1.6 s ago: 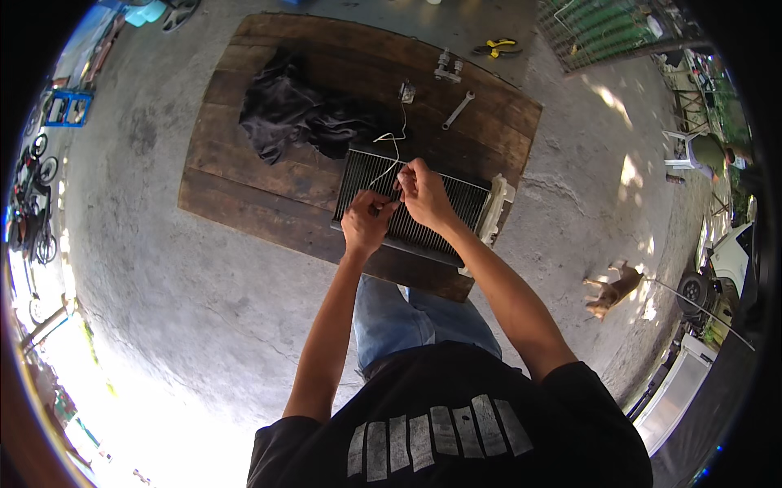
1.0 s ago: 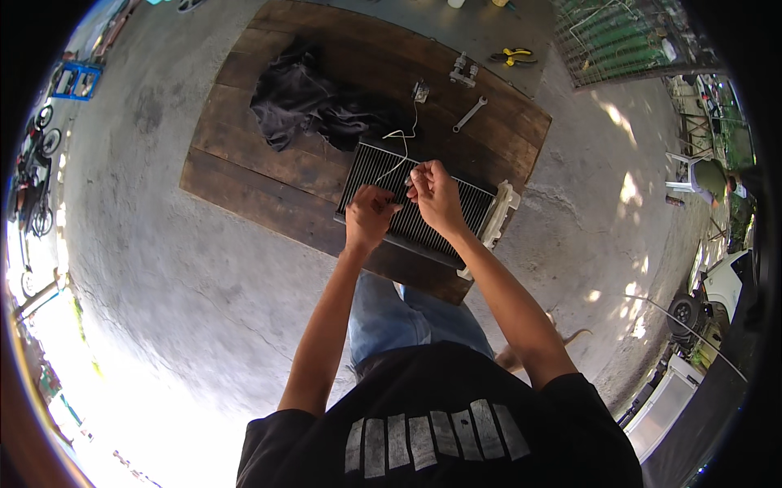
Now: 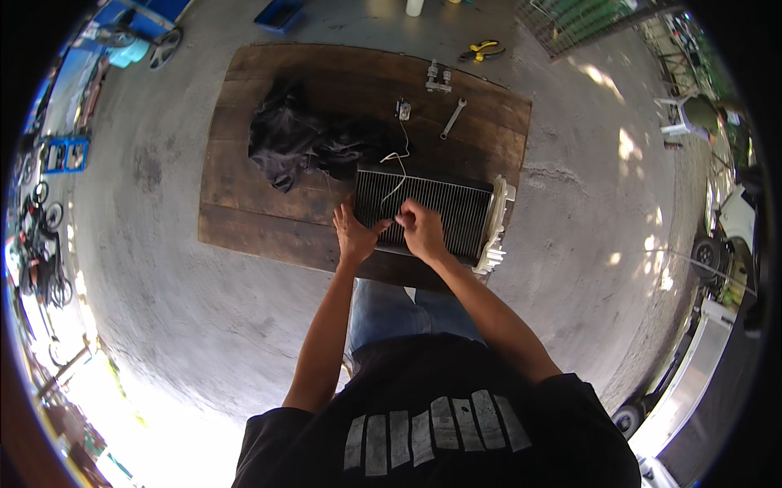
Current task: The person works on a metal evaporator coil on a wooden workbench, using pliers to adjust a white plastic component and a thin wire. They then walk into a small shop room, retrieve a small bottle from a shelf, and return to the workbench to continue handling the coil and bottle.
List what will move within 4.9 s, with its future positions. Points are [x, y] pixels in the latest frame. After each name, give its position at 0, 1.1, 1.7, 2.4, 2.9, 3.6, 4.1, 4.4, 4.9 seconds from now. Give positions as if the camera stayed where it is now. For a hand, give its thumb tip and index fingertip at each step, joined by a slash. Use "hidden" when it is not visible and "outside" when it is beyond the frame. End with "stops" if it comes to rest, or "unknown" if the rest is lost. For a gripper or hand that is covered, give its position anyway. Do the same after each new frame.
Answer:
yellow and black pliers: [483, 51] [483, 51] [483, 51] [483, 51] [483, 51] [483, 51] [473, 62] [499, 67] [494, 246]
left hand: [390, 223]/[349, 195] [400, 218]/[396, 180] [401, 218]/[391, 180] unknown
right hand: [400, 211]/[404, 214] [400, 208]/[403, 209] [394, 206]/[398, 209] [401, 212]/[405, 214] [399, 209]/[402, 214] [492, 84]/[496, 66] [482, 68]/[481, 62] [498, 93]/[507, 79] [481, 256]/[478, 235]

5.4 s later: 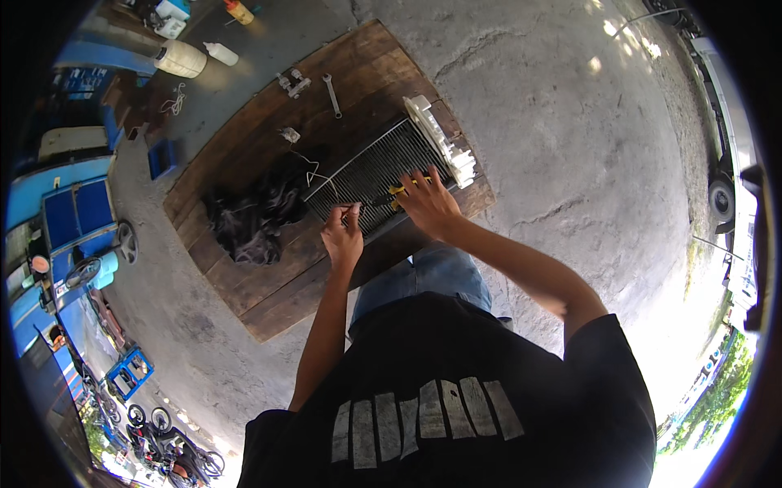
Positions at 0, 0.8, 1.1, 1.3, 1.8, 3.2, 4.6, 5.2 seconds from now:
yellow and black pliers: [398, 190] [387, 193] [387, 180] [373, 117] [330, 109] [350, 108] stops
small metal thermostat with thin wire: [290, 134] [290, 134] [290, 134] [290, 134] [289, 135] [461, 109] [480, 120] [482, 124]
short black zip tie: hidden [351, 207] [338, 210] [281, 252] [288, 261] stops
left hand: [356, 204]/[354, 208] [360, 203]/[355, 208] [337, 208]/[334, 211] [292, 243]/[287, 246] [327, 171]/[308, 177] [406, 179]/[393, 144] [416, 173]/[395, 144] [414, 176]/[397, 145]
right hand: [409, 205]/[402, 197] [405, 195]/[396, 186] [405, 180]/[394, 170] [389, 138]/[385, 120] [337, 124]/[324, 108] [430, 153]/[443, 144] [442, 158]/[453, 140] [441, 161]/[452, 144]

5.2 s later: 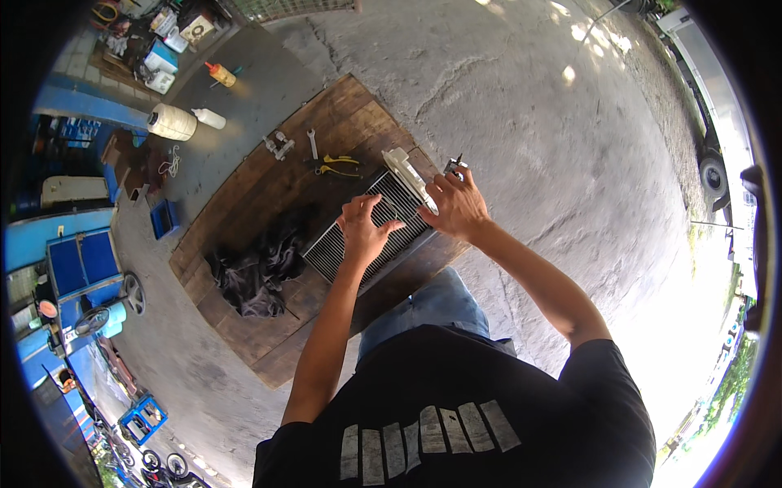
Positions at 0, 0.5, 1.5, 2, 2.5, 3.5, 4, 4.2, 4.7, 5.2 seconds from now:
left hand: [401, 224]/[381, 197] [401, 219]/[383, 205] [404, 213]/[385, 191] [404, 216]/[389, 190] [404, 215]/[387, 194] [405, 207]/[390, 193] [405, 207]/[386, 188] [405, 207]/[385, 189] [405, 211]/[386, 191] [342, 187]/[333, 187]
right hand: [423, 208]/[432, 189] [425, 213]/[436, 198] [429, 209]/[437, 202] [432, 199]/[441, 188] [435, 195]/[437, 179] [421, 216]/[430, 193] [421, 212]/[433, 193] stops

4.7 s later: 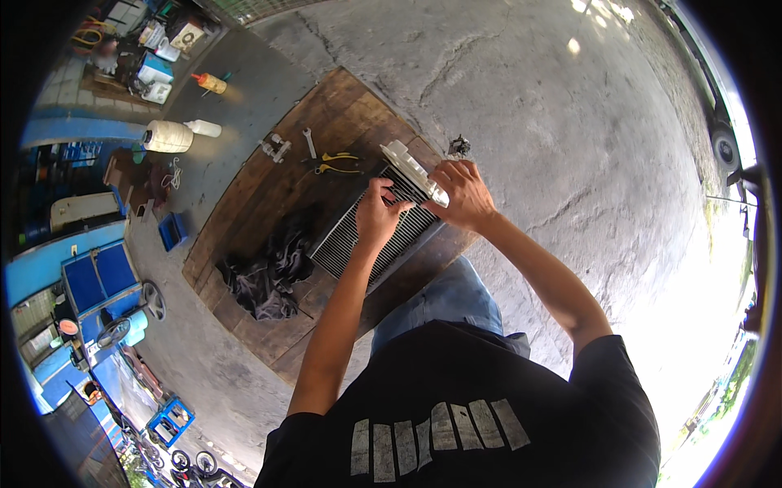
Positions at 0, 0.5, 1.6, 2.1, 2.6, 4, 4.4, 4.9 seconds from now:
long thin black zip tie: hidden hidden hidden hidden [323, 187] [398, 205] [389, 205] [385, 212]
left hand: [411, 204]/[389, 184] [344, 184]/[334, 185] [322, 216]/[320, 208] [329, 211]/[327, 206] [308, 228]/[301, 231] [409, 201]/[407, 197] [407, 199]/[402, 198] [404, 198]/[400, 196]
right hand: [427, 204]/[432, 176] [425, 203]/[430, 180] [311, 351]/[307, 338] [428, 270]/[430, 262] [412, 254]/[414, 245] [425, 233]/[429, 220] [444, 230]/[432, 226] [437, 207]/[413, 201]

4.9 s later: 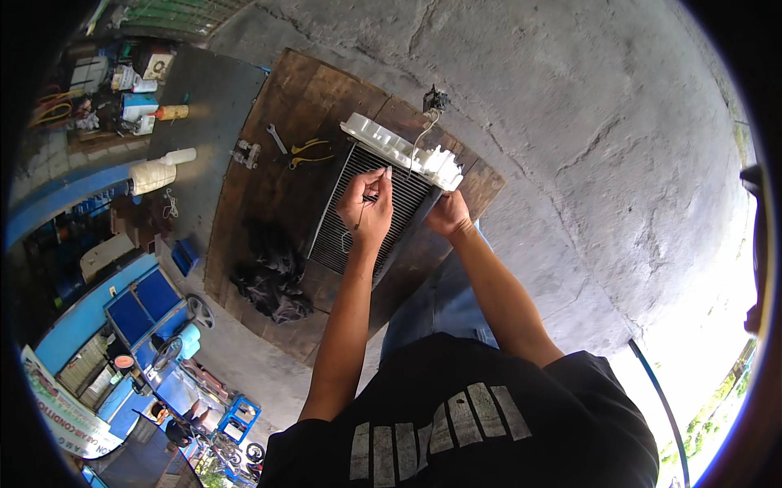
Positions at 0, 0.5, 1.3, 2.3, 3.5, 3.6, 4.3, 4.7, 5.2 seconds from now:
finned evaporator coil with white plastic end: [373, 207] [367, 210] [365, 210] [368, 212] [363, 198] [363, 198] [357, 183] [324, 207] [288, 197]
small metal thermostat with thin wire: [435, 101] [430, 100] [424, 97] [416, 90] [364, 67] [366, 66] [344, 65] [340, 68] [351, 72]
long thin black zip tie: [369, 195] [377, 183] [377, 181] [369, 175] hidden hidden hidden hidden hidden
left hand: [388, 173]/[382, 173] [394, 171]/[389, 169] [393, 171]/[388, 161] [386, 166]/[381, 161] [334, 133]/[331, 134] [334, 133]/[331, 134] [325, 139]/[316, 142] [317, 139]/[311, 142] [297, 139]/[303, 134]
right hand: [437, 171]/[409, 169] [418, 171]/[398, 173] [412, 166]/[392, 170] [419, 161]/[397, 165] [402, 154]/[385, 150] [402, 155]/[386, 150] [382, 152]/[374, 154] [369, 167]/[369, 165] [337, 174]/[346, 168]

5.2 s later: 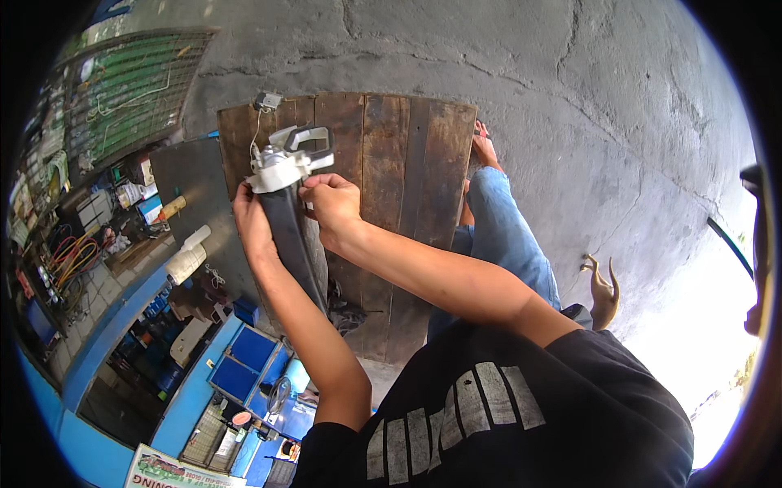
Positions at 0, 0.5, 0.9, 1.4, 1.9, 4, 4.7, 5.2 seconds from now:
finned evaporator coil with white plastic end: [291, 227] [278, 227] [278, 227] [282, 225] [284, 223] [287, 222] [301, 196] [326, 194]
small metal thermostat with thin wire: [268, 101] [262, 110] [262, 111] [263, 109] [263, 111] [262, 113] [259, 116] [256, 118]
left hand: [260, 182]/[264, 174] [229, 185]/[242, 176] [237, 180]/[248, 173] [240, 175]/[252, 169] [245, 173]/[258, 168] [259, 177]/[266, 168] [272, 162]/[276, 161] [277, 163]/[283, 153]
right hand: [305, 193]/[309, 183] [291, 180]/[288, 177] [289, 157]/[282, 160] [288, 157]/[286, 153] [293, 160]/[291, 155] [293, 169]/[292, 167] [314, 156]/[310, 156] [321, 139]/[311, 140]

